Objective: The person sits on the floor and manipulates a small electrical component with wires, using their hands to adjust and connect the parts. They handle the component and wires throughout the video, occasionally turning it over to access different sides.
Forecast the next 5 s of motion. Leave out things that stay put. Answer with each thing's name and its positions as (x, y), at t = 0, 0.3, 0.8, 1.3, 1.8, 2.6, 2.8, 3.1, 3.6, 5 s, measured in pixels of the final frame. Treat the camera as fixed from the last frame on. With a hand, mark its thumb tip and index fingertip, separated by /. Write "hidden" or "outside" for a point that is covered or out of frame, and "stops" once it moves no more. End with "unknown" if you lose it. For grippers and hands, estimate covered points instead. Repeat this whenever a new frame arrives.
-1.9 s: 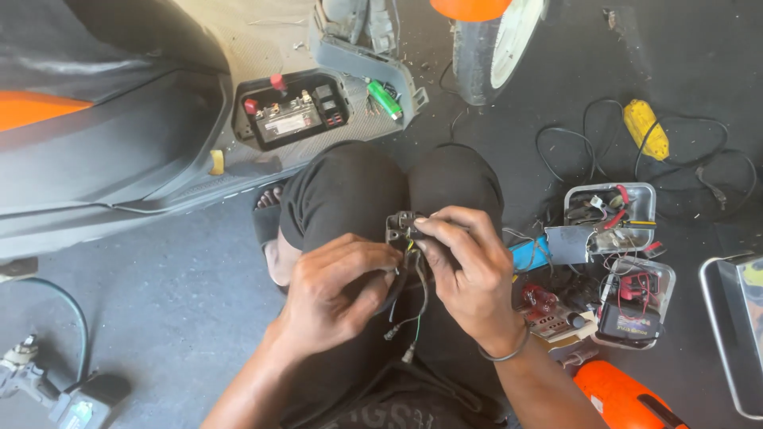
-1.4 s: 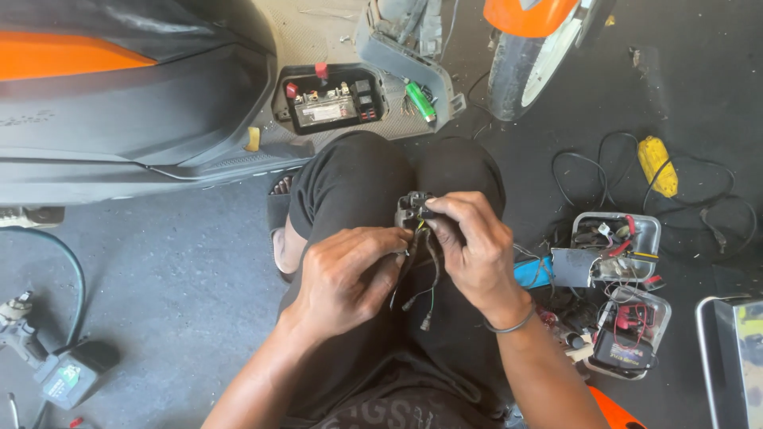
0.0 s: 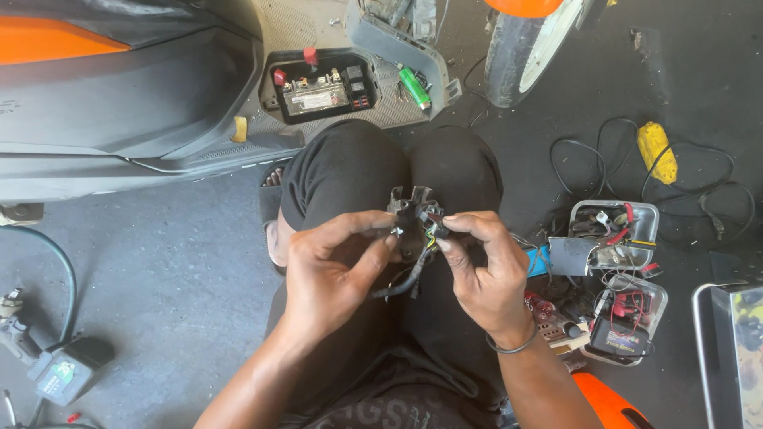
black switch assembly with wires: (422, 219) (423, 223) (425, 225) (423, 226) (422, 229) (421, 231) stops
left hand: (393, 240)/(394, 224) (385, 239)/(385, 222) (393, 250)/(398, 231) (395, 250)/(397, 215) (402, 240)/(406, 233) (408, 240)/(413, 234) (406, 244)/(415, 230) (406, 244)/(411, 230) (405, 250)/(407, 241) (407, 241)/(414, 239)
right hand: (442, 234)/(448, 223) (443, 235)/(446, 223) (442, 238)/(445, 225) (438, 241)/(442, 227) (437, 241)/(442, 227) (436, 246)/(441, 233) stops

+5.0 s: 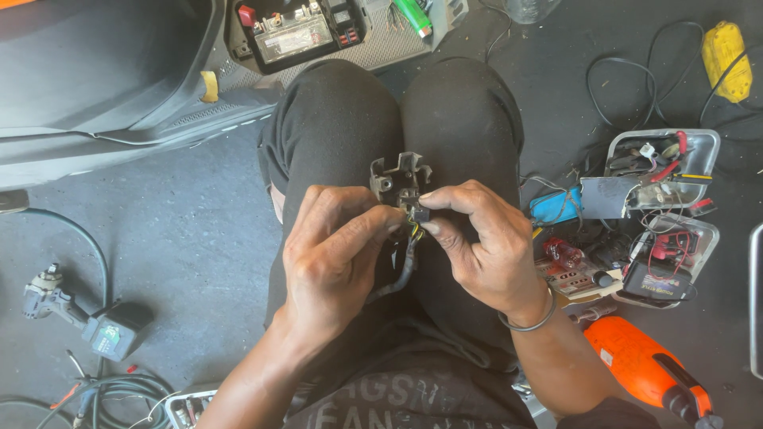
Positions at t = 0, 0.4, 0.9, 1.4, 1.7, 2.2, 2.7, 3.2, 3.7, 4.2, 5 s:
black switch assembly with wires: (409, 205) (409, 205) (409, 206) (409, 207) (408, 207) (408, 210) (409, 218) (412, 219) (425, 211) (422, 206) (417, 215)
left hand: (390, 213)/(398, 211) (379, 220)/(392, 215) (395, 217)/(398, 213) (395, 219)/(394, 214) (389, 218)/(394, 217) (373, 221)/(393, 223) (378, 236)/(400, 237) (382, 230)/(400, 237) (396, 219)/(410, 226) (405, 220)/(406, 215) (391, 231)/(400, 234)
right hand: (427, 216)/(428, 202) (428, 215)/(429, 201) (427, 220)/(428, 203) (428, 219)/(428, 204) (428, 221)/(428, 204) (426, 229)/(428, 219) (434, 239)/(436, 230) (435, 240)/(437, 229) (456, 232)/(456, 215) (447, 224)/(450, 210) (440, 235)/(439, 226)

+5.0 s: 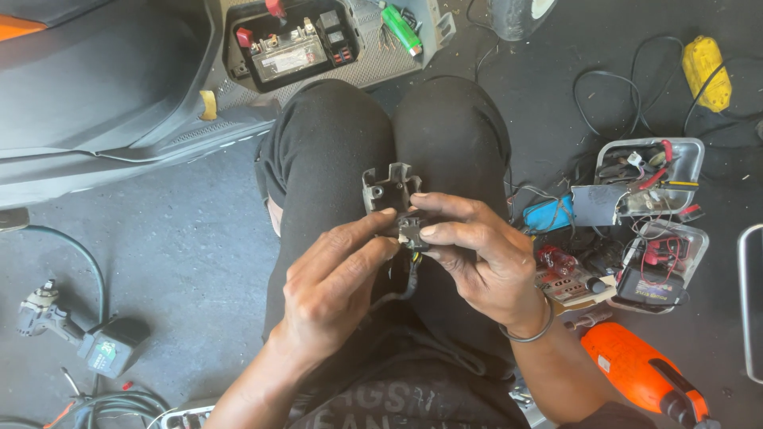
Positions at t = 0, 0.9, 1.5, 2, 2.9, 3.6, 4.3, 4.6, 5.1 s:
left hand: (383, 243)/(392, 245) (369, 255)/(380, 257) (376, 252)/(385, 251) (376, 251)/(389, 241) (382, 245)/(393, 235) (379, 241)/(391, 234) (371, 245)/(393, 236) (382, 235)/(395, 224) (373, 236)/(396, 226)
right hand: (430, 246)/(429, 237) (423, 259)/(420, 245) (421, 253)/(418, 242) (416, 250)/(420, 227) (423, 240)/(418, 217) (422, 240)/(419, 215) (422, 243)/(421, 220) (418, 236)/(420, 213) (418, 237)/(418, 214)

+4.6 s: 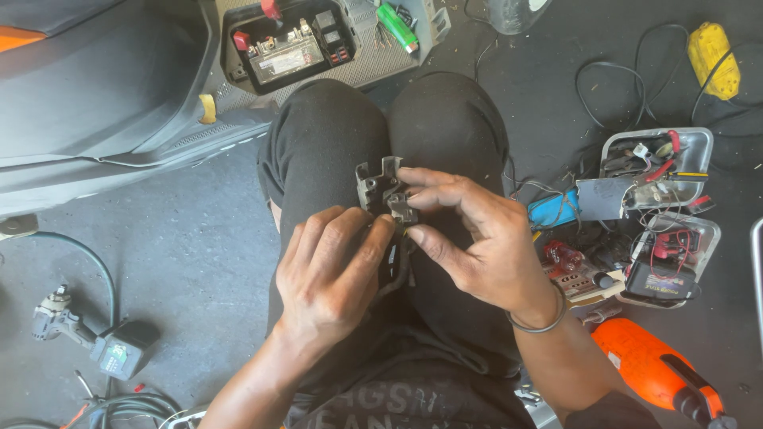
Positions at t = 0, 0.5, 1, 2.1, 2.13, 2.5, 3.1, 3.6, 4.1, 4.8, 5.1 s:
black switch assembly with wires: (397, 207) (398, 206) (413, 248) (396, 197) (397, 197) (391, 197) (389, 194) stops
left hand: (374, 229)/(387, 218) (365, 230)/(387, 220) (403, 279)/(408, 271) (391, 219)/(392, 214) (390, 220)/(392, 214) (368, 220)/(386, 210) (372, 211)/(384, 205) (372, 206)/(384, 209) (375, 205)/(384, 211) (362, 218)/(378, 219) (362, 219)/(376, 220)
right hand: (411, 230)/(413, 206) (410, 230)/(410, 208) (435, 278)/(431, 257) (417, 213)/(414, 190) (416, 215)/(414, 190) (406, 211)/(405, 189) (405, 208)/(403, 185) (405, 209)/(402, 191) (406, 206)/(407, 182) (401, 196)/(400, 172) (400, 202)/(402, 179)

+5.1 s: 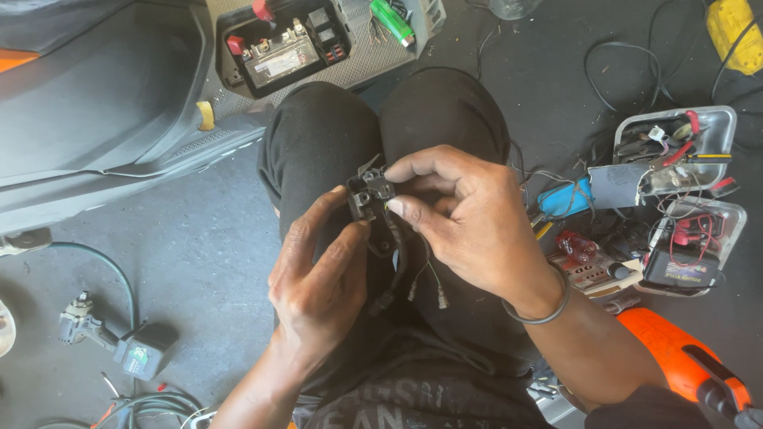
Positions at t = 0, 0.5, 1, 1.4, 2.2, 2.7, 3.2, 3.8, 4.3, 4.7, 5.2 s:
black switch assembly with wires: (374, 194) (372, 195) (375, 204) (367, 202) (360, 196) (359, 202) (364, 208) (369, 206) (380, 219) (392, 225) (386, 215)
left hand: (353, 223)/(367, 224) (359, 229)/(364, 228) (351, 241)/(364, 238) (349, 234)/(359, 233) (349, 221)/(349, 222) (345, 228)/(350, 226) (350, 242)/(359, 229) (349, 232)/(361, 217) (345, 224)/(357, 227) (355, 219)/(362, 220) (347, 231)/(358, 225)
right hand: (393, 204)/(393, 180) (392, 200)/(374, 168) (392, 214)/(389, 185) (381, 207)/(373, 184) (383, 203)/(363, 176) (383, 212)/(360, 181) (383, 219)/(356, 191) (378, 206)/(355, 188) (384, 204)/(357, 197) (394, 205)/(380, 206) (392, 205)/(371, 202)

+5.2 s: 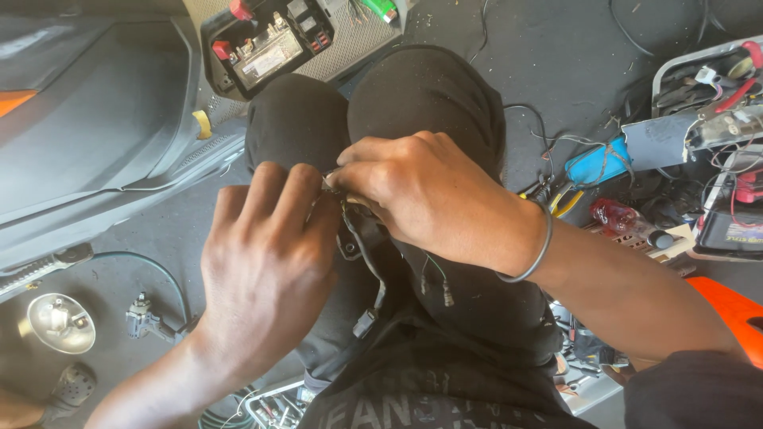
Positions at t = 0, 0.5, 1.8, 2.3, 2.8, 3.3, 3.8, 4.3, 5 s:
black switch assembly with wires: (348, 205) (338, 203) (332, 206) (326, 203) (330, 205) (326, 207) (341, 207) (331, 195) (317, 205)
left hand: (309, 226)/(317, 218) (292, 222)/(318, 218) (302, 215)/(315, 205) (287, 213)/(313, 201) (301, 209)/(308, 214) (310, 226)/(308, 229) (329, 219)/(327, 208) (300, 205)/(312, 206) (303, 218)/(303, 216)
right hand: (355, 193)/(331, 193) (351, 193)/(343, 195) (357, 193)/(322, 181) (349, 190)/(331, 178) (352, 185)/(331, 180) (356, 187)/(332, 180) (354, 193)/(338, 185) (351, 188)/(338, 178) (341, 198)/(327, 185)

